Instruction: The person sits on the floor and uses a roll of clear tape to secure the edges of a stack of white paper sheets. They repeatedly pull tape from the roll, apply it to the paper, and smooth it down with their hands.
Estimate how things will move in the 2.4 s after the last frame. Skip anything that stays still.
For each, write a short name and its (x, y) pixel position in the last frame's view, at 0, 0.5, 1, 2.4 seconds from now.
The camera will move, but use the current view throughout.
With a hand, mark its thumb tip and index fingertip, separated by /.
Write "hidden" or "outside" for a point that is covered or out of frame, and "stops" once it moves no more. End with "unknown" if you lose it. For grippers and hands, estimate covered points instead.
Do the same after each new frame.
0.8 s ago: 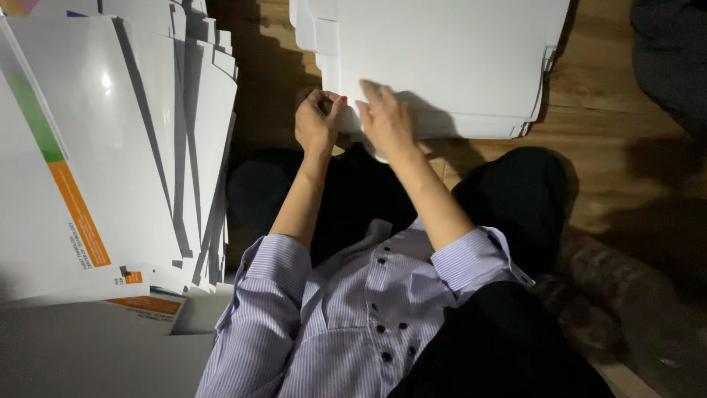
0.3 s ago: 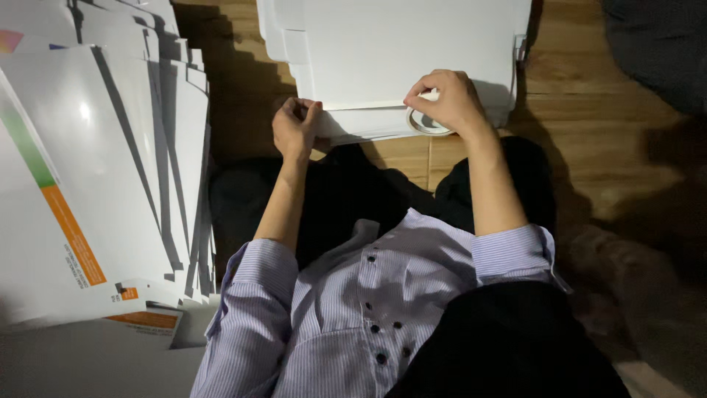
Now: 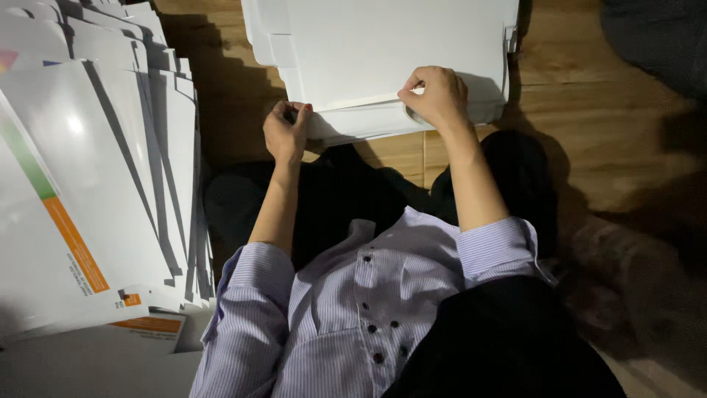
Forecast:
roll of tape: (421, 108) (423, 127) (420, 130) (401, 131)
left hand: (306, 106)/(302, 112) (306, 107)/(303, 112) (307, 106)/(302, 113) (362, 129)/(381, 92)
right hand: (404, 92)/(407, 93) (405, 96)/(407, 97) (404, 96)/(406, 97) (385, 94)/(389, 92)

